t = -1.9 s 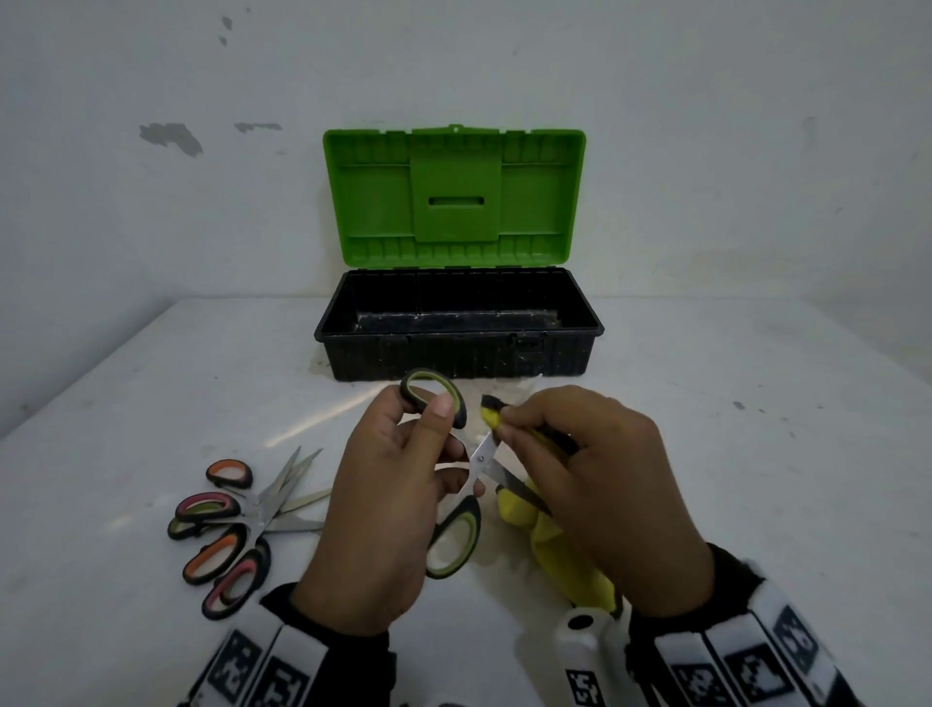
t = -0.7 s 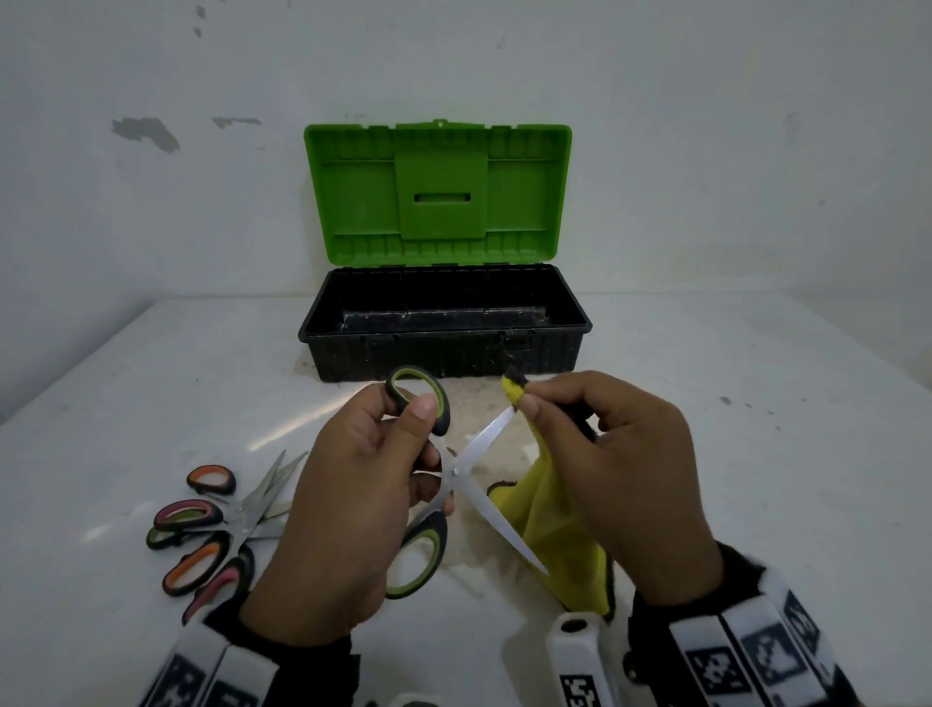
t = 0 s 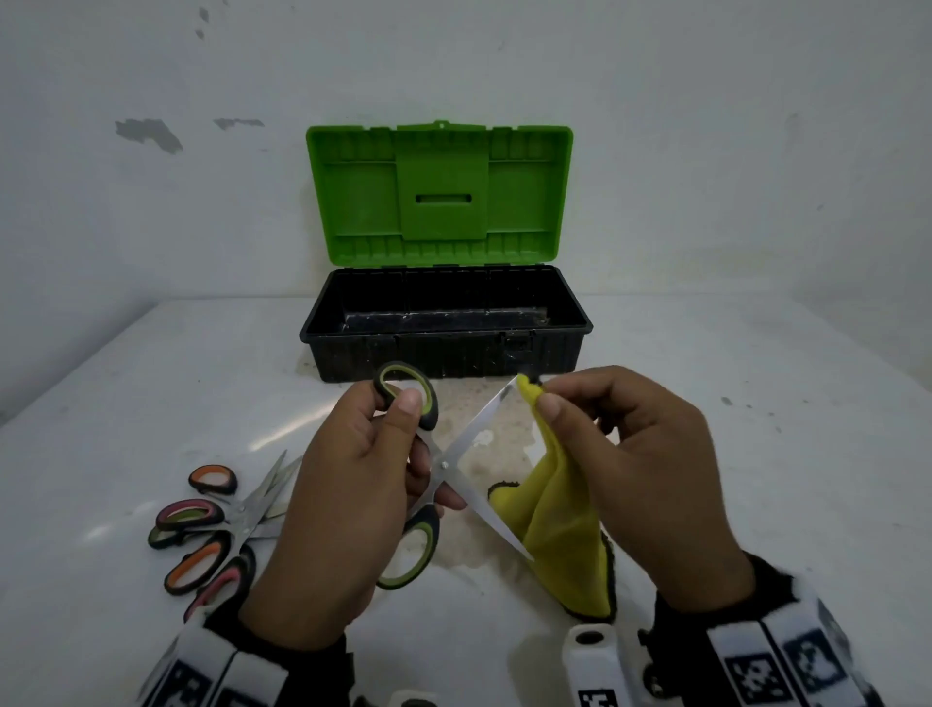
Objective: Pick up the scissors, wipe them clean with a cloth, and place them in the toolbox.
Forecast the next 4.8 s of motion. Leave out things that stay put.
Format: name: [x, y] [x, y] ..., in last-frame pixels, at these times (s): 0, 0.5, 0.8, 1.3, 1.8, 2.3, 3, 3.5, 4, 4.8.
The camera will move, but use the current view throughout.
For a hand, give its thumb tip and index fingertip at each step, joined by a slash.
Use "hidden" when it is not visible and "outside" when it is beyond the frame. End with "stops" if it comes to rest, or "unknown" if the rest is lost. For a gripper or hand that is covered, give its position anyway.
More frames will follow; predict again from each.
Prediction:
green-and-black-handled scissors: [443, 465] [451, 460] [456, 460] [455, 469] [455, 470] [443, 476] [454, 467] [454, 468] [466, 466] [451, 485]
yellow cloth with black trim: [559, 513] [543, 553] [551, 551] [549, 540] [558, 534] [553, 532] [561, 516] [593, 512] [553, 561] [558, 540]
left hand: [410, 390]/[434, 422] [419, 397]/[448, 420] [426, 400]/[453, 418] [425, 403]/[451, 434] [428, 404]/[449, 440] [420, 404]/[445, 442] [431, 396]/[453, 428] [434, 394]/[446, 423] [461, 410]/[461, 426] [438, 418]/[443, 445]
right hand: [546, 405]/[541, 399] [489, 455]/[480, 441] [496, 465]/[488, 450] [500, 443]/[500, 441] [513, 423]/[520, 425] [505, 427]/[509, 429] [537, 392]/[538, 395] [551, 389]/[555, 395] [485, 433]/[481, 421] [521, 419]/[518, 419]

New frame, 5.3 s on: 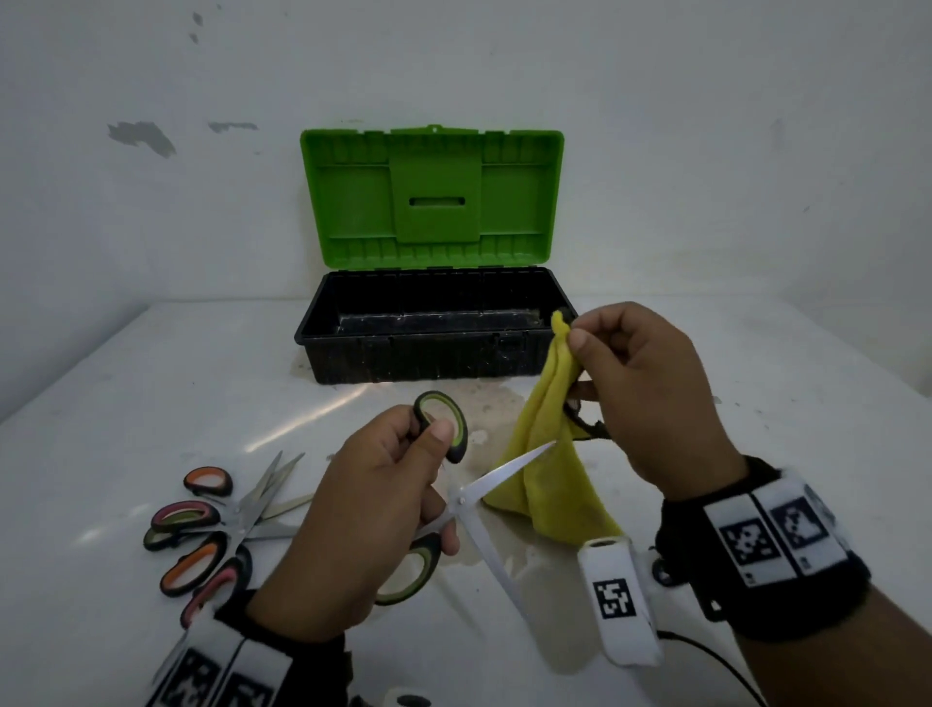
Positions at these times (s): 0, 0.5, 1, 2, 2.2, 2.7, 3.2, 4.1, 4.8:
green-and-black-handled scissors: [460, 500] [452, 489] [457, 503] [434, 484] [397, 451] [436, 433] [449, 439] [423, 433] [427, 441]
yellow cloth with black trim: [552, 459] [497, 463] [503, 487] [536, 497] [548, 454] [488, 500] [487, 525] [473, 485] [495, 508]
left hand: [443, 423]/[452, 462] [434, 418]/[443, 457] [455, 426]/[455, 460] [417, 407]/[423, 432] [365, 386]/[386, 411] [388, 376]/[417, 394] [402, 376]/[420, 400] [378, 379]/[404, 402] [367, 395]/[397, 408]
right hand: [580, 335]/[572, 339] [530, 415]/[514, 403] [485, 510]/[483, 473] [534, 458]/[525, 456] [573, 401]/[567, 408] [485, 425]/[460, 444] [462, 453]/[472, 448] [459, 430]/[448, 454] [488, 466]/[487, 462]

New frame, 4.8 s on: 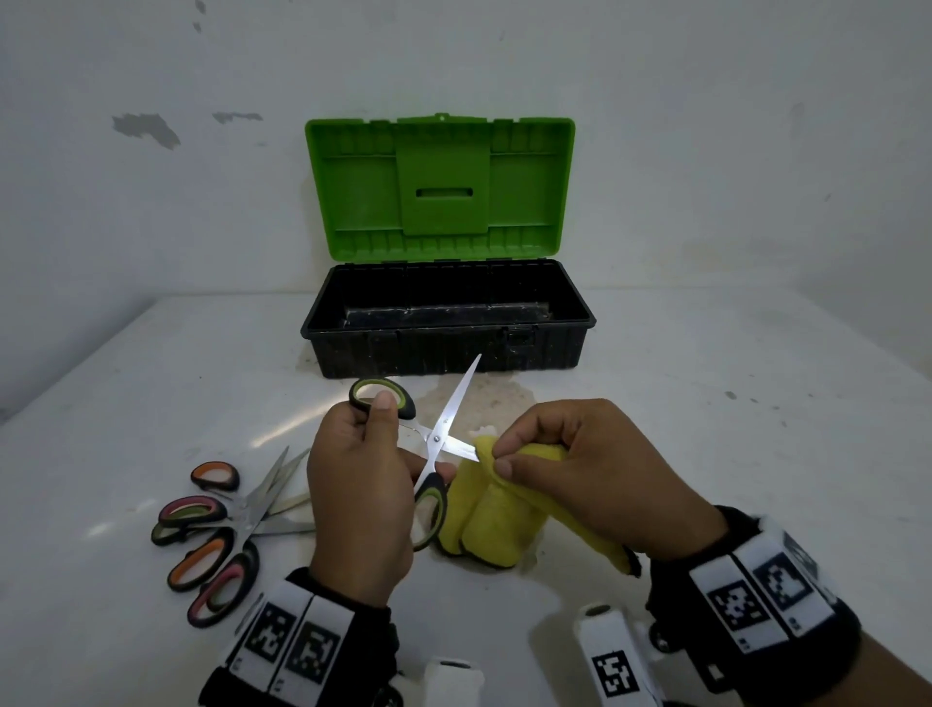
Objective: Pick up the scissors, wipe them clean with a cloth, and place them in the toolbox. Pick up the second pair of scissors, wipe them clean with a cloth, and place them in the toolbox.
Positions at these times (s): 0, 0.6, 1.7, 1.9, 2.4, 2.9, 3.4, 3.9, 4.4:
green-and-black-handled scissors: [435, 437] [412, 414] [446, 386] [438, 390] [389, 372] hidden hidden hidden [375, 336]
yellow cloth with black trim: [504, 504] [566, 470] stops
left hand: [374, 391]/[405, 404] [352, 393]/[376, 397] [425, 431]/[432, 422] [425, 434]/[428, 434] [371, 416]/[374, 408] unknown
right hand: [498, 464]/[497, 459] [544, 406]/[542, 412] [471, 411]/[462, 418] [453, 419]/[440, 432] [410, 409]/[404, 432] unknown

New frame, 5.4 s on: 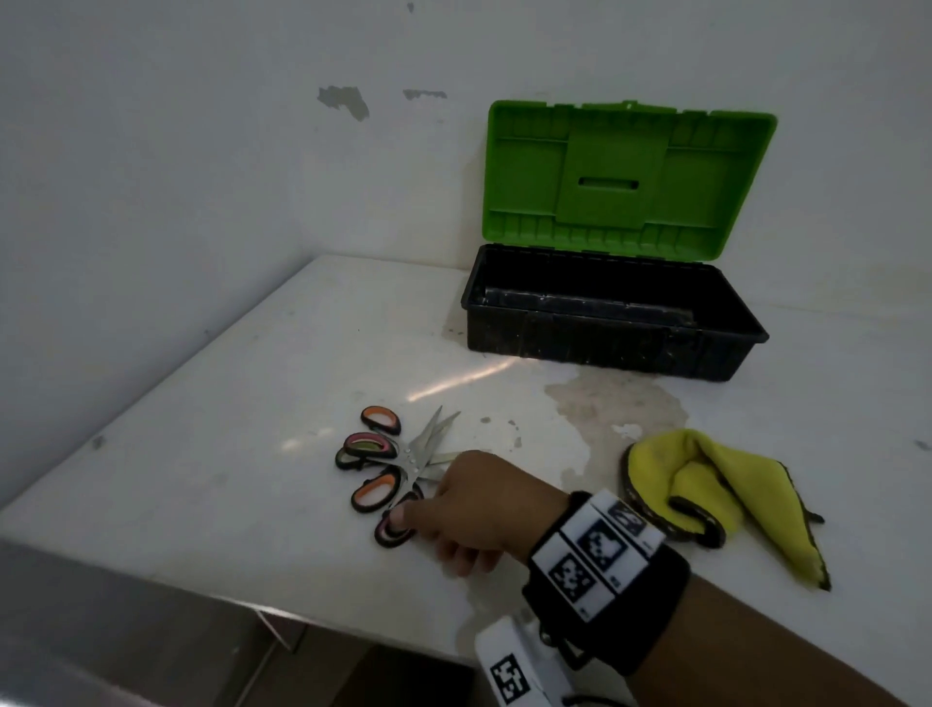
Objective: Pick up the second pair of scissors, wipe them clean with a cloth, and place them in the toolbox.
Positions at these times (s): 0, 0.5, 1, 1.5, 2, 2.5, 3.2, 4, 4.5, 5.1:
yellow cloth with black trim: [717, 493] [717, 493] [717, 493] [717, 493] [717, 493] [697, 487] [716, 497] [689, 508] [702, 506] [686, 507]
pink-and-black-handled scissors: hidden hidden hidden [680, 456] [647, 446] [648, 447] [669, 429] [695, 445] [692, 442] [677, 439]

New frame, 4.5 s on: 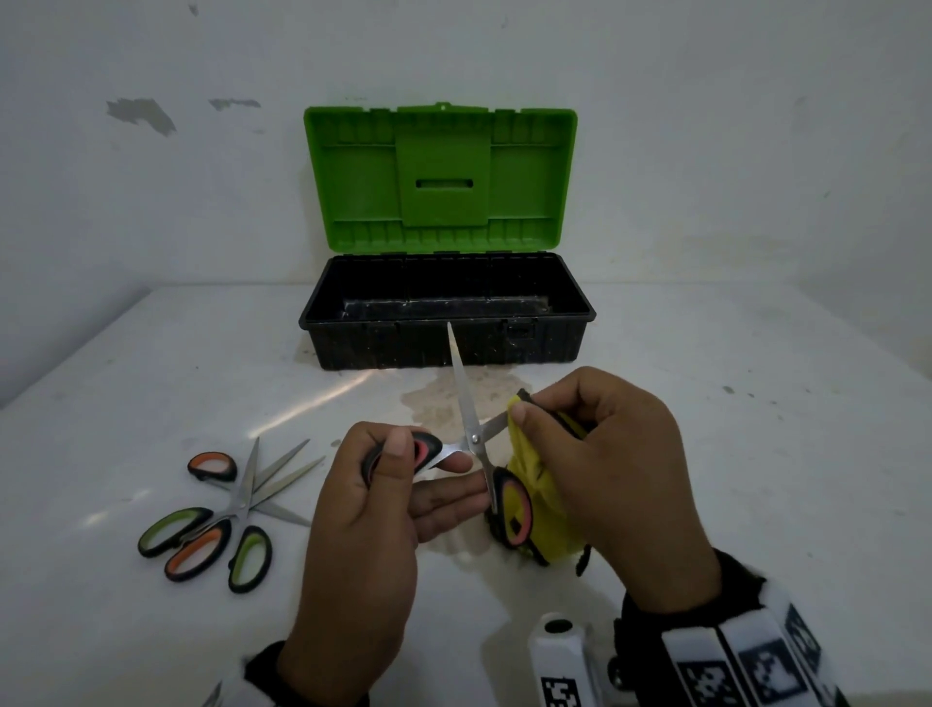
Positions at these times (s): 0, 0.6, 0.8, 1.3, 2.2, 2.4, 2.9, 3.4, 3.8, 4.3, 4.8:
yellow cloth with black trim: [539, 488] [519, 494] [532, 489] [532, 496] [571, 482] [549, 492] [536, 499] [545, 498] [558, 493] [557, 490] [565, 490]
pink-and-black-handled scissors: [475, 439] [467, 437] [469, 437] [462, 444] [445, 435] [449, 432] [457, 435] [456, 443] [455, 447] [458, 450] [449, 444]
left hand: [399, 438]/[432, 450] [383, 420]/[422, 441] [389, 423]/[426, 447] [390, 437]/[426, 453] [358, 423]/[397, 444] [364, 418]/[404, 441] [372, 421]/[409, 443] [373, 428]/[410, 453] [370, 434]/[410, 458] [390, 450]/[420, 466] [364, 436]/[404, 460]
right hand: [515, 409]/[526, 419] [483, 422]/[494, 426] [501, 404]/[510, 416] [505, 407]/[515, 419] [575, 372]/[585, 386] [521, 400]/[533, 406] [507, 408]/[519, 418] [511, 405]/[523, 415] [536, 388]/[549, 399] [541, 390]/[565, 405] [554, 388]/[577, 407]

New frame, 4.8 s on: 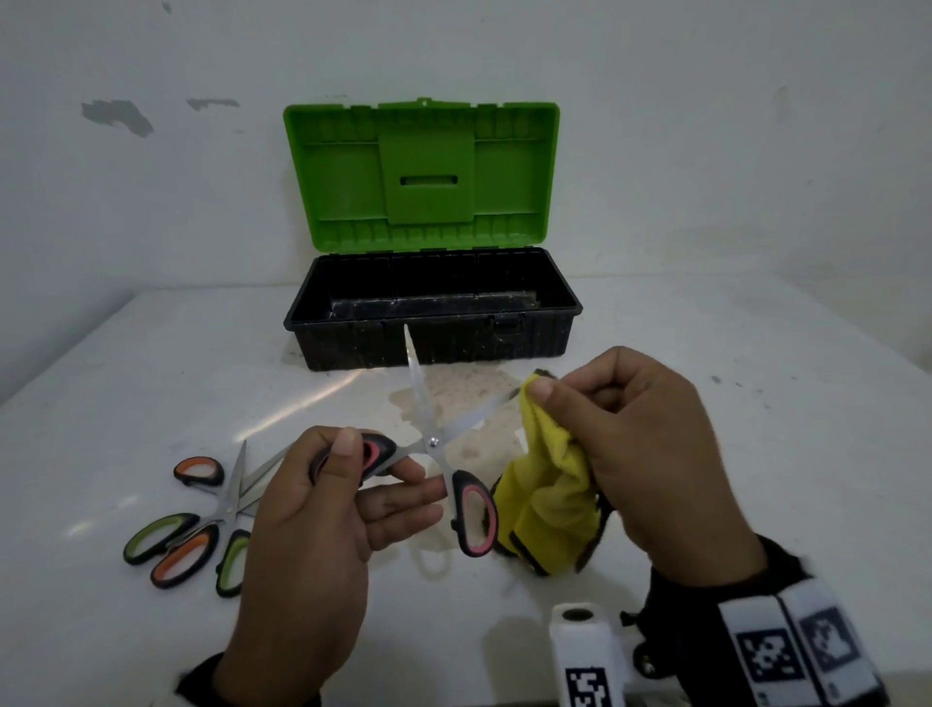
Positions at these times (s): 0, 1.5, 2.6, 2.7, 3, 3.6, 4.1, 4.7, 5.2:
yellow cloth with black trim: [550, 484] [498, 501] [543, 511] [565, 501] [553, 488] [503, 519] [498, 517] [496, 505] [520, 493]
pink-and-black-handled scissors: [433, 442] [436, 445] [395, 430] [393, 437] [436, 452] [428, 458] [432, 461] [428, 467] [423, 470]
left hand: [346, 436]/[388, 458] [355, 427]/[391, 448] [348, 382]/[374, 412] [343, 381]/[381, 404] [391, 389]/[429, 418] [404, 384]/[423, 441] [399, 389]/[415, 443] [396, 395]/[413, 446] [391, 402]/[418, 444]
right hand: [536, 383]/[559, 401] [458, 430]/[484, 443] [523, 449]/[549, 461] [565, 422]/[591, 437] [522, 402]/[544, 400] [439, 449]/[453, 445] [442, 443]/[459, 447] [449, 432]/[470, 442] [476, 394]/[495, 407]

